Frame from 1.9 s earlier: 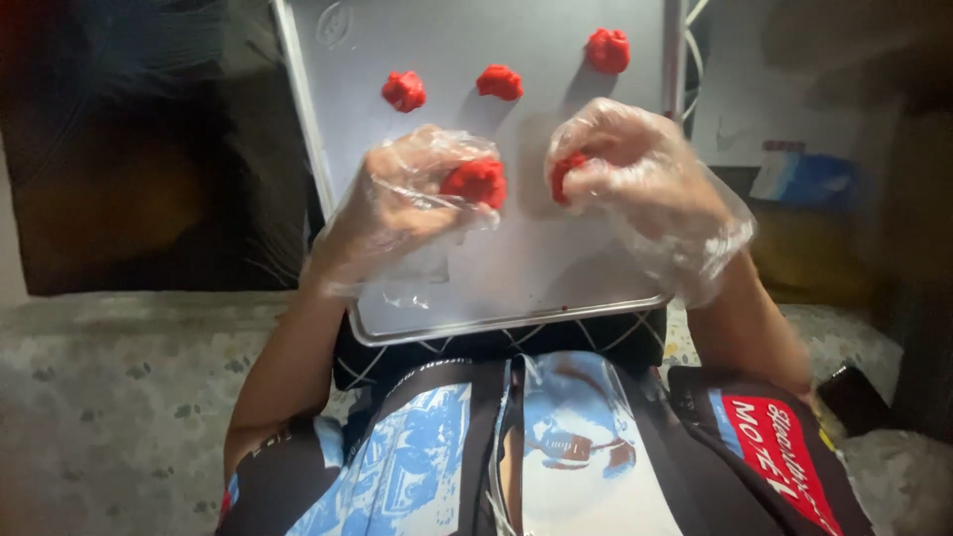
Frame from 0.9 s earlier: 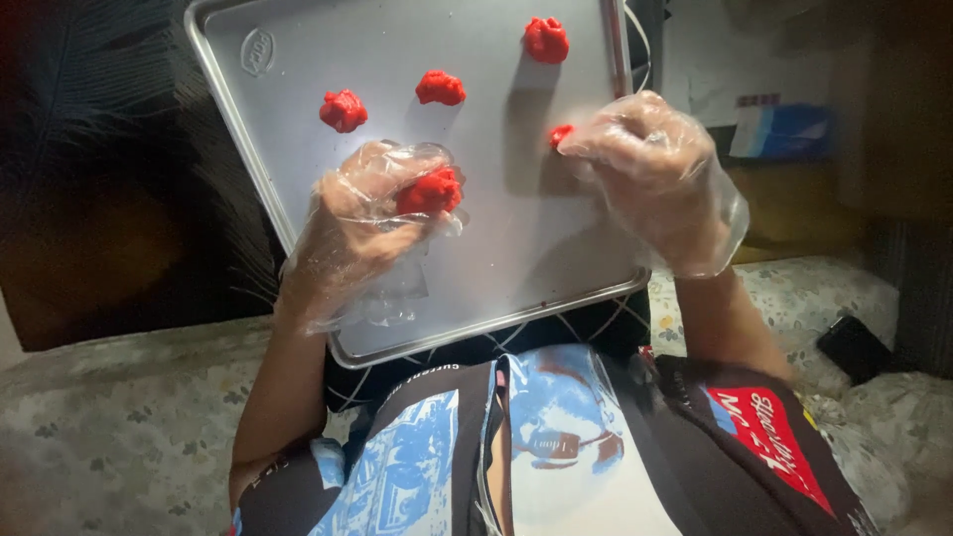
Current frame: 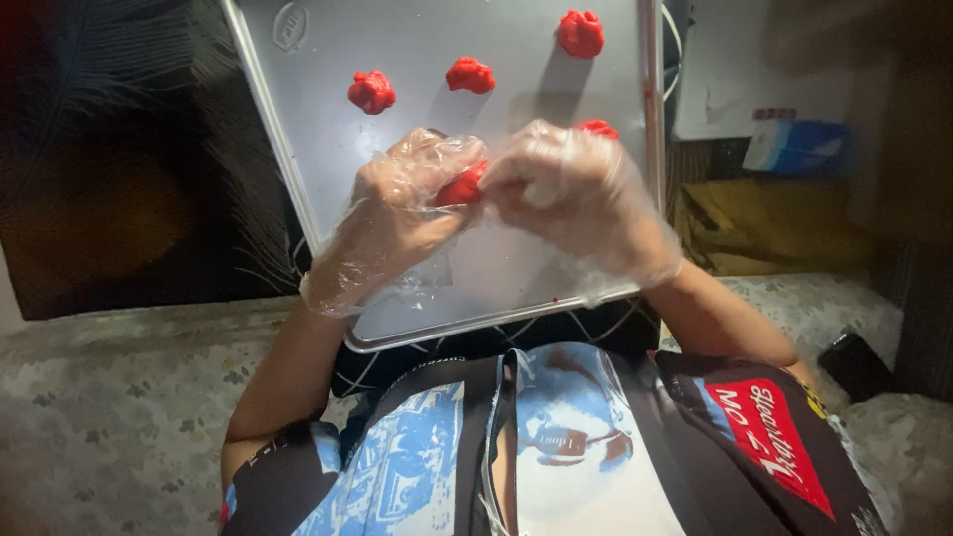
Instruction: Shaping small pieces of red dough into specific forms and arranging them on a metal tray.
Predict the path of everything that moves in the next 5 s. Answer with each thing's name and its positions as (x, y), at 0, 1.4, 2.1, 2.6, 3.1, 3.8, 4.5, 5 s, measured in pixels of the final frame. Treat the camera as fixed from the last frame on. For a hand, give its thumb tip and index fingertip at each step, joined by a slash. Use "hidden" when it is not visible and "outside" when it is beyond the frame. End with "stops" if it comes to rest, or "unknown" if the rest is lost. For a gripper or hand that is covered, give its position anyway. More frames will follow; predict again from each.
large lump of red dough: (463, 185) (457, 191) (455, 188) (460, 193) (462, 191) (455, 178) (458, 190) (458, 205)
left hand: (483, 201)/(485, 151) (479, 214)/(483, 158) (463, 207)/(477, 163) (464, 208)/(475, 164) (476, 215)/(476, 154) (470, 209)/(463, 145) (470, 220)/(464, 163) (484, 238)/(478, 189)
right hand: (494, 184)/(492, 188) (548, 71)/(455, 59) (521, 41)/(487, 48) (480, 31)/(488, 68) (646, 33)/(609, 15) (540, 109)/(529, 101) (478, 212)/(466, 179) (473, 223)/(478, 199)

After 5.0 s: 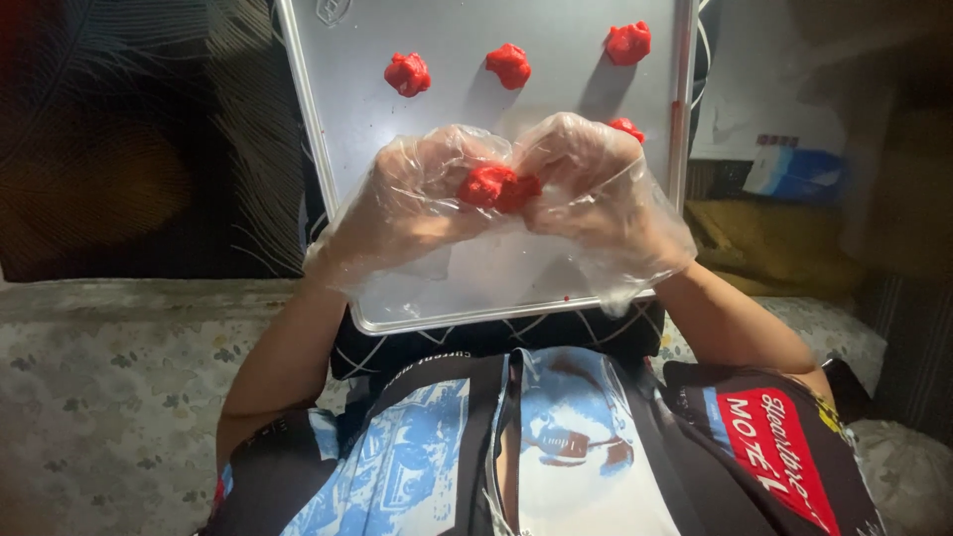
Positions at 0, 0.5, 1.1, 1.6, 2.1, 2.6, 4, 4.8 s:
large lump of red dough: (493, 186) (478, 185) (431, 150) (422, 154) (420, 153) (419, 151) (401, 148) (383, 161)
small piece of red dough: hidden (523, 180) (519, 159) (521, 163) (521, 163) (521, 163) (505, 146) (509, 148)
left hand: (515, 221)/(515, 171) (497, 226)/(497, 169) (451, 193)/(433, 124) (448, 184)/(425, 129) (446, 184)/(424, 132) (450, 181)/(428, 127) (435, 187)/(410, 120) (403, 193)/(395, 128)
right hand: (504, 207)/(513, 182) (515, 200)/(516, 170) (535, 162)/(524, 144) (536, 170)/(510, 134) (535, 140)/(489, 131) (541, 140)/(508, 156) (506, 135)/(527, 132) (530, 148)/(508, 133)

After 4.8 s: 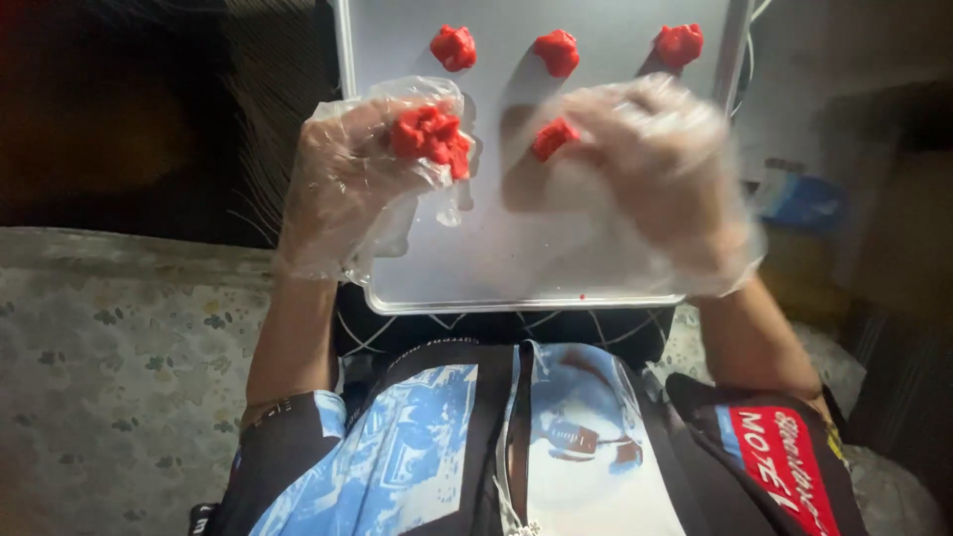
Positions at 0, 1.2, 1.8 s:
left hand: (448, 172)/(446, 105) (448, 160)/(434, 84) (450, 159)/(418, 131)
right hand: (576, 142)/(558, 124) (576, 116)/(530, 110) (448, 162)/(433, 128)

